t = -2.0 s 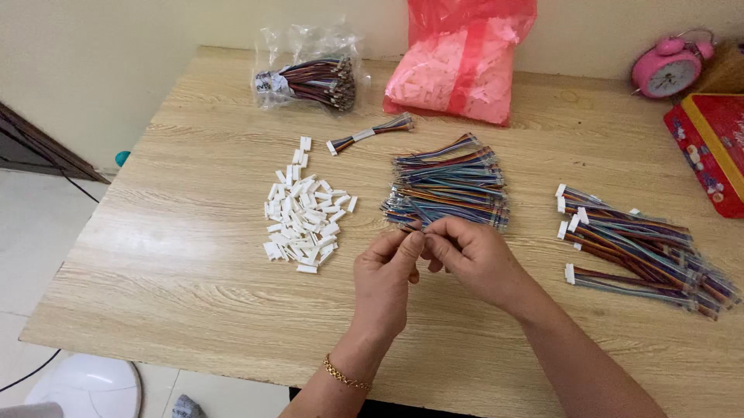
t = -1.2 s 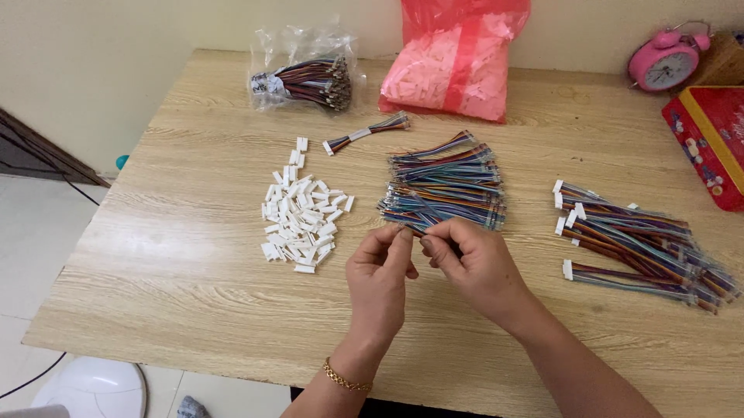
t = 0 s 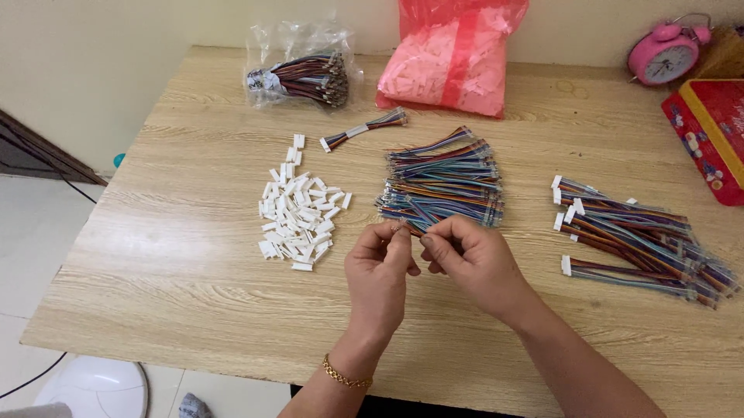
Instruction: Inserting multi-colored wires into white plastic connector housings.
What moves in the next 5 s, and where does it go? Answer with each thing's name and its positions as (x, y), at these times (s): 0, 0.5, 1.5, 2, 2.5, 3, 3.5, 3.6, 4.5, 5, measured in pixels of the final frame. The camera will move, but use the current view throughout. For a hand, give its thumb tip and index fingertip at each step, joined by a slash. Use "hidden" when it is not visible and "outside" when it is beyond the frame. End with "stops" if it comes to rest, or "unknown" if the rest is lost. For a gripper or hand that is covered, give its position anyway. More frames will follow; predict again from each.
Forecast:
right hand: (429, 240)/(429, 245) (422, 246)/(427, 244) (434, 240)/(431, 245) (431, 244)/(432, 247) (430, 245)/(428, 253) (428, 249)/(425, 253) (422, 247)/(419, 251) (421, 251)/(415, 248) stops

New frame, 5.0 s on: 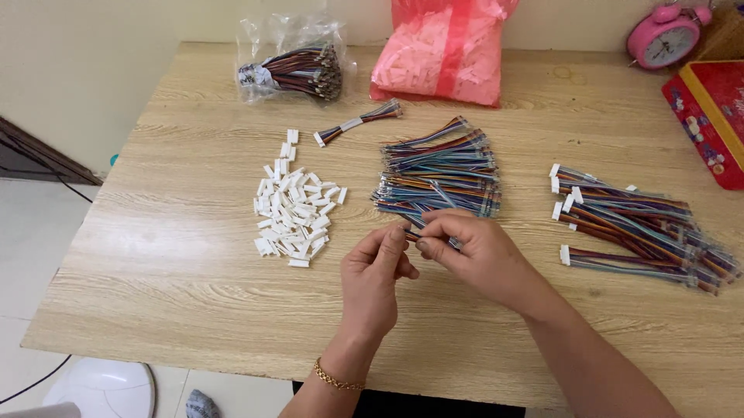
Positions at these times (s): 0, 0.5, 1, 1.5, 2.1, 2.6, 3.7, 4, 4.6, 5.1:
multi-colored wire bundle: (415, 237) (409, 235) (408, 232) (409, 238) (405, 288) (401, 298) (421, 203) (415, 209) (407, 222) (412, 222)
white plastic connector housing: (342, 195) (342, 195) (342, 195) (342, 195) (342, 195) (342, 195) (373, 212) (382, 217) (370, 223) (368, 213)
left hand: (397, 232)/(410, 228) (392, 231)/(408, 229) (391, 235)/(403, 234) (379, 232)/(404, 241) (392, 287)/(397, 291) (387, 294)/(392, 298) (348, 203)/(352, 194) (373, 222)/(377, 216) (357, 220)/(365, 210) (360, 216)/(368, 195)
right hand: (423, 245)/(425, 244) (411, 239)/(406, 238) (413, 236)/(411, 243) (415, 243)/(407, 244) (403, 297)/(397, 299) (401, 308)/(406, 306) (405, 203)/(409, 209) (395, 211)/(395, 214) (387, 224)/(386, 228) (393, 227)/(398, 231)

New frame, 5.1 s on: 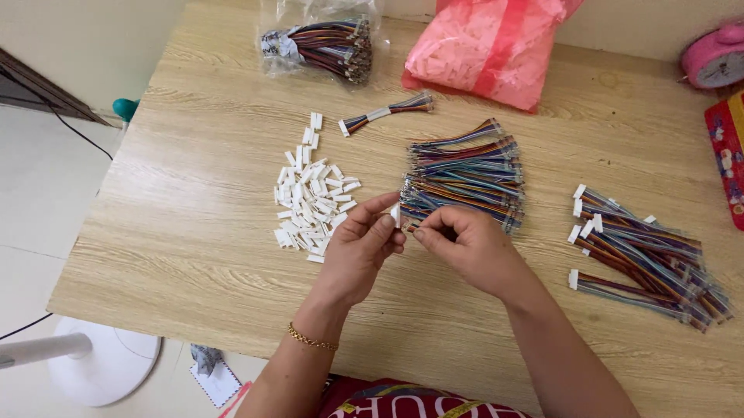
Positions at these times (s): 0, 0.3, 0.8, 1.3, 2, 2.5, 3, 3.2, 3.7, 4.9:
left hand: (388, 219)/(397, 197) (392, 221)/(401, 200) (394, 225)/(402, 206) (394, 224)/(402, 206) (395, 227)/(404, 208) (395, 230)/(402, 211) (393, 231)/(400, 212) (394, 231)/(401, 213) (397, 228)/(404, 210) (401, 230)/(406, 215)

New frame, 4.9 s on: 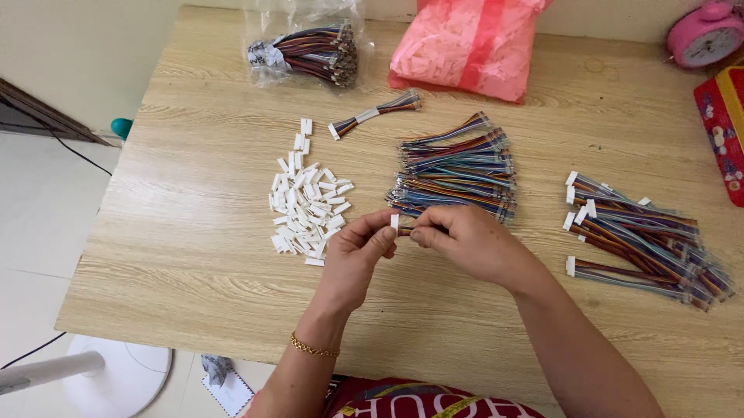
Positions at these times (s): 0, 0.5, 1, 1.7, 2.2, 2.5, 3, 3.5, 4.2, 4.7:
right hand: (415, 235)/(413, 233) (411, 235)/(420, 233) (412, 239)/(418, 236) (411, 243)/(415, 238) (415, 246)/(418, 243) (410, 245)/(414, 244) (409, 241)/(414, 246) (403, 246)/(406, 247) (404, 242)/(409, 244) (412, 240)/(411, 231)

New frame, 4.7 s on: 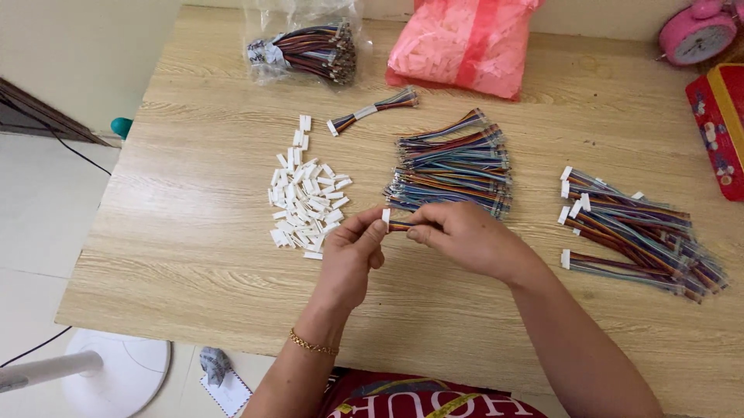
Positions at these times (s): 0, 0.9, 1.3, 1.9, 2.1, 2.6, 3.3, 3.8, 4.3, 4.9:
multi-colored wire bundle: (423, 226) (424, 213) (420, 203) (409, 203) (407, 203) (398, 204) (426, 202) (441, 201) (438, 214) (439, 216)
white plastic connector housing: (386, 217) (344, 216) hidden hidden hidden hidden hidden hidden hidden hidden
left hand: (383, 223)/(389, 212) (342, 223)/(345, 211) (377, 220)/(369, 209) (431, 214)/(434, 212) (427, 210)/(429, 215) (421, 207)/(427, 209) (367, 191)/(378, 193) (397, 197)/(405, 208) (413, 211)/(422, 210) (407, 208)/(414, 216)
right hand: (409, 235)/(408, 226) (453, 213)/(449, 213) (447, 211)/(441, 216) (437, 215)/(435, 220) (436, 214)/(429, 216) (434, 206)/(427, 211) (471, 203)/(465, 209) (459, 199)/(459, 176) (425, 216)/(422, 222) (430, 219)/(424, 221)

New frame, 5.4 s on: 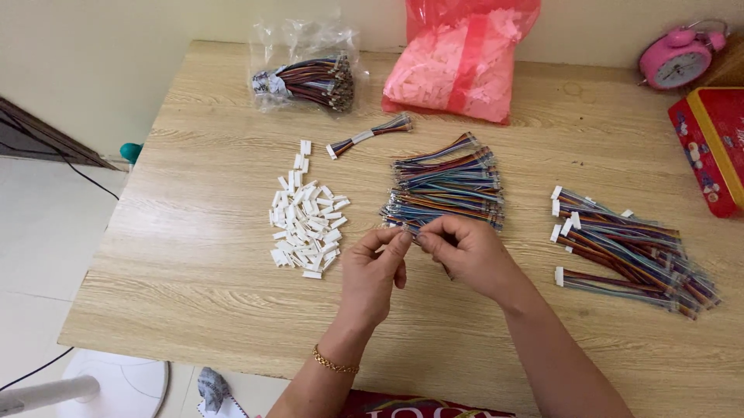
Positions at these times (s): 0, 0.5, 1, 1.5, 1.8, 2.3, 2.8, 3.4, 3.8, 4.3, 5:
left hand: (406, 236)/(408, 235) (405, 236)/(408, 237) (404, 234)/(408, 238) (405, 237)/(408, 238) (401, 236)/(405, 240) (403, 237)/(405, 239) (404, 236)/(407, 235) (391, 233)/(407, 237) (395, 233)/(400, 244) (389, 233)/(405, 241) (394, 237)/(404, 245)

